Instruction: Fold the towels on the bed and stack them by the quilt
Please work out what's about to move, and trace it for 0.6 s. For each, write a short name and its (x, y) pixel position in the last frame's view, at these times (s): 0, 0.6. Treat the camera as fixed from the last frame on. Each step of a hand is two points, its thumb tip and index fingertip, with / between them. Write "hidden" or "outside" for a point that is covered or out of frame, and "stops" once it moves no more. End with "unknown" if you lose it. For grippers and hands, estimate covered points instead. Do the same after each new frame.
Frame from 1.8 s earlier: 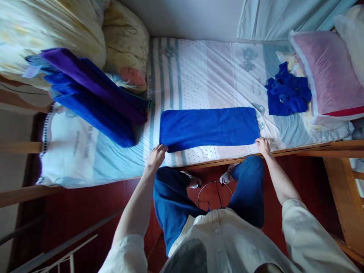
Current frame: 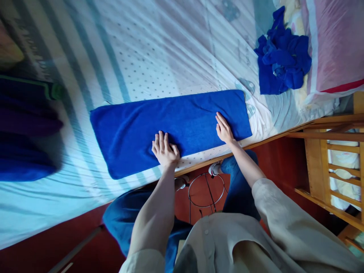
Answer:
right hand: (216, 124)/(213, 114) (241, 117)/(240, 109)

